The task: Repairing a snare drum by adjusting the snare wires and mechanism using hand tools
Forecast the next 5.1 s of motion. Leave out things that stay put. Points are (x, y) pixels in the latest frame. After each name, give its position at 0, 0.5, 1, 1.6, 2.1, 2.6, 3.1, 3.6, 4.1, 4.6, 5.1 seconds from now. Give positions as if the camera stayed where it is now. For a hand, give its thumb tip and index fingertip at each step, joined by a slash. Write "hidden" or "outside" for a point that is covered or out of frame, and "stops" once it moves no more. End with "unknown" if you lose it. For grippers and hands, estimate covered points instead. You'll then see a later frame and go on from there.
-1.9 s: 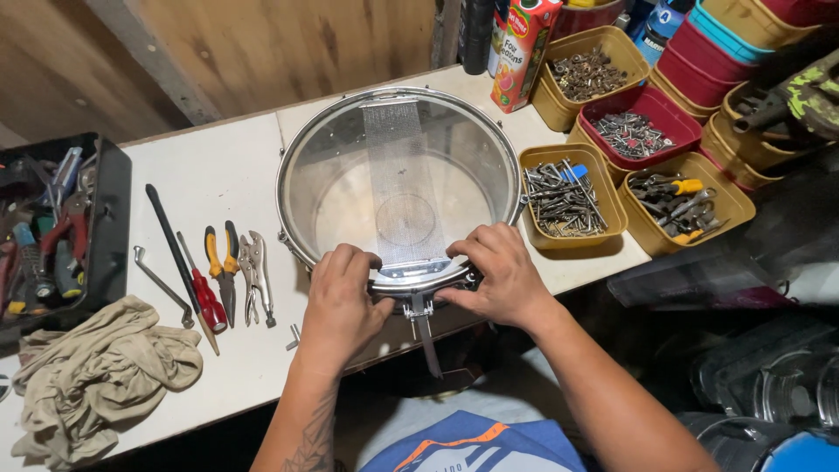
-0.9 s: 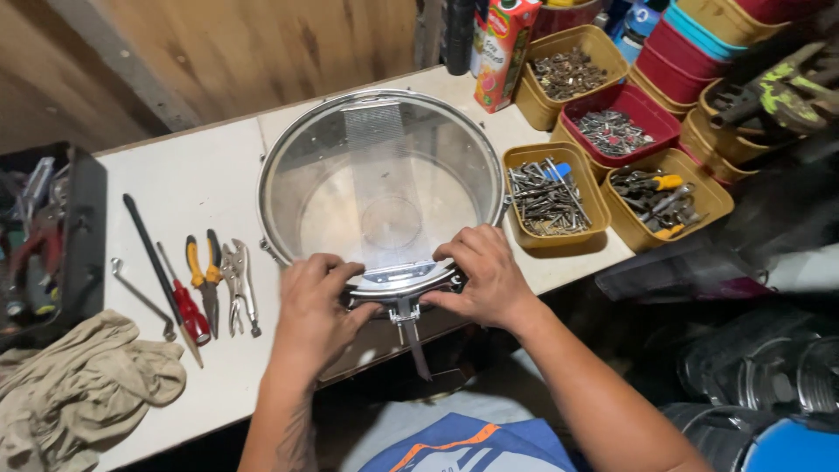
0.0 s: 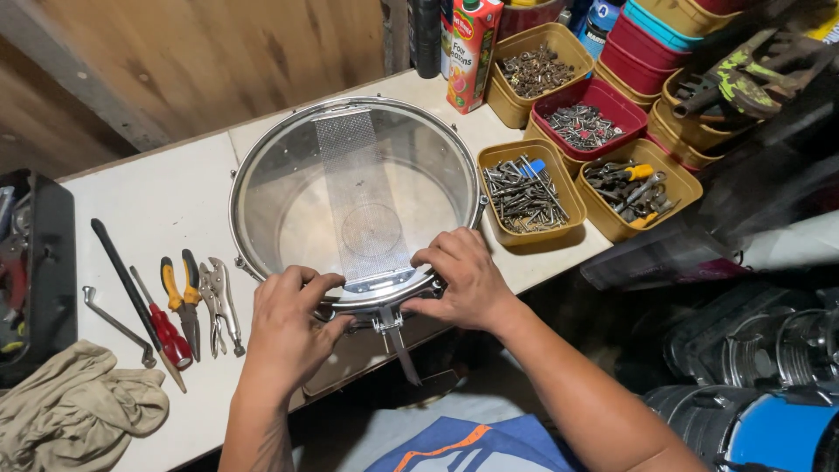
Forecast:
right hand: (398, 307)/(417, 262) (400, 306)/(418, 265) (409, 307)/(422, 266) stops

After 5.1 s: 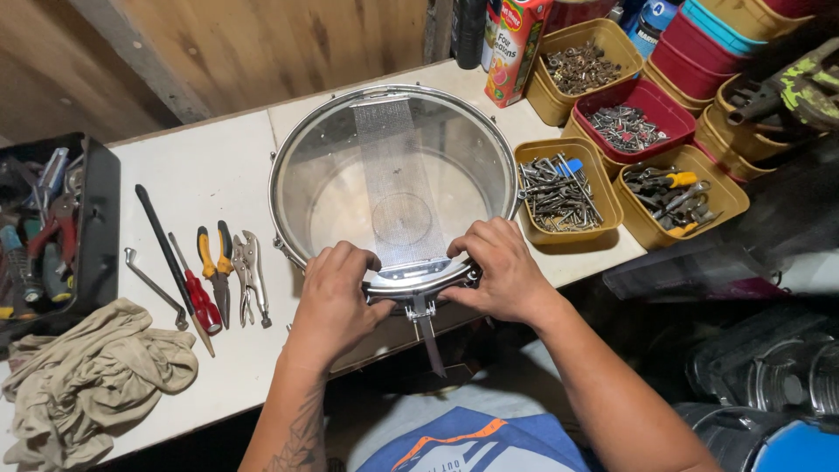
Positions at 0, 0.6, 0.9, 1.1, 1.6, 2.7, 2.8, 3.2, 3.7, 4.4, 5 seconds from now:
left hand: (384, 306)/(374, 271) (384, 305)/(374, 268) (397, 334)/(378, 270) (410, 352)/(379, 268) (422, 346)/(383, 276) (425, 298)/(382, 282) (425, 298)/(382, 282) (423, 299)/(382, 283) (421, 306)/(382, 282) (201, 295)/(184, 285) outside
right hand: (439, 294)/(454, 256) (444, 294)/(452, 255) (438, 318)/(449, 254) (439, 341)/(453, 262) (431, 339)/(451, 262) (435, 340)/(449, 264) (435, 340)/(449, 264) (437, 336)/(448, 263) (435, 330)/(449, 261) (464, 359)/(468, 314) (451, 352)/(451, 326)

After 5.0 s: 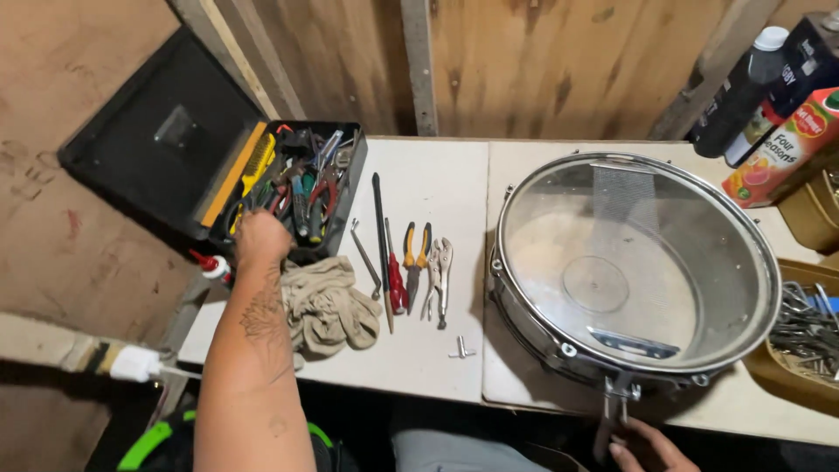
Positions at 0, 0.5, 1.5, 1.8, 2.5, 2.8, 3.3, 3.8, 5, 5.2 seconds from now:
scissors with blue-black handles: hidden hidden hidden (384, 261) (429, 322) (435, 324) (439, 326) (445, 339) (443, 339) (488, 348)
left hand: (272, 229)/(259, 220) (256, 207)/(248, 208) (275, 214)/(263, 204) (329, 286)/(322, 271) (385, 344)/(368, 329) (388, 344)/(372, 329) (387, 341)/(372, 328) (381, 332)/(380, 335) (370, 342)/(370, 340) (367, 344)/(349, 336)
right hand: (611, 444)/(617, 417) (609, 439)/(612, 424) (581, 317)/(583, 273) (604, 317)/(605, 273) (678, 336)/(677, 304) (687, 337)/(682, 312) (648, 376)/(686, 328) (642, 377)/(682, 346) (631, 386)/(681, 354) (629, 386)/(679, 356)

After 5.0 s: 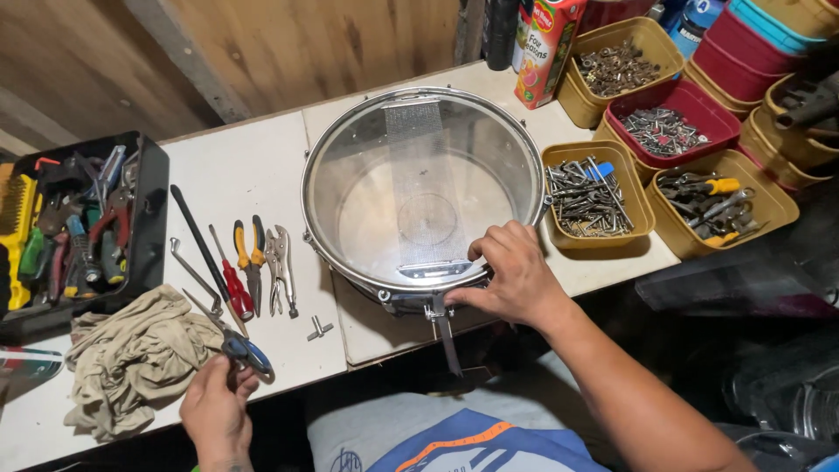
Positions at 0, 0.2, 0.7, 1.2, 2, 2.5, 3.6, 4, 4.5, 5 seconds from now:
left hand: (223, 360)/(223, 358) (199, 368)/(176, 368) (411, 214)/(414, 184) (437, 197)/(445, 181) (318, 222)/(320, 200) (433, 305)/(409, 264) (436, 302)/(404, 273) (436, 301)/(403, 273) (438, 299)/(403, 270) (431, 305)/(402, 271)
right hand: (443, 305)/(476, 260) (443, 305)/(476, 262) (443, 302)/(477, 264) (445, 300)/(478, 263) (445, 301)/(477, 263) (444, 302)/(477, 261) (374, 214)/(380, 192) (430, 195)/(441, 183) (491, 190)/(491, 178) (468, 293)/(477, 252)

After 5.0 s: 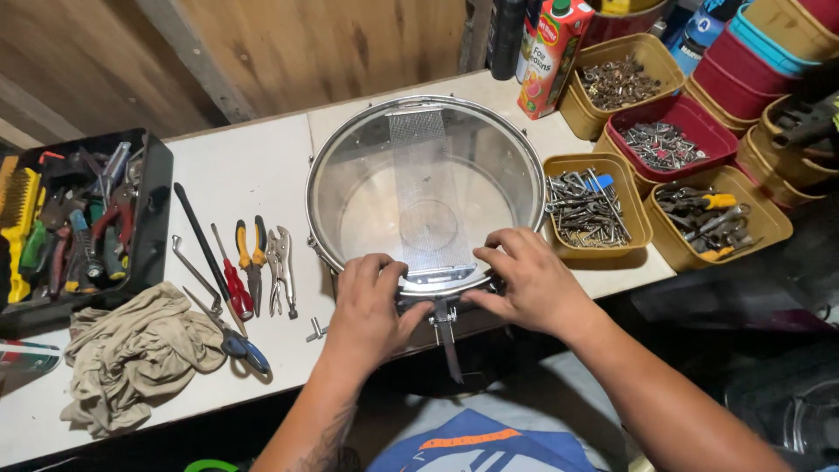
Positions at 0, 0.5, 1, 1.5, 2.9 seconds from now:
left hand: (430, 308)/(403, 274) (430, 317)/(417, 280) (461, 310)/(445, 272) (485, 275)/(449, 273) (467, 268)/(451, 266)
right hand: (467, 297)/(477, 257) (457, 301)/(461, 275) (466, 300)/(452, 259) (485, 271)/(482, 252) (494, 261)/(495, 248)

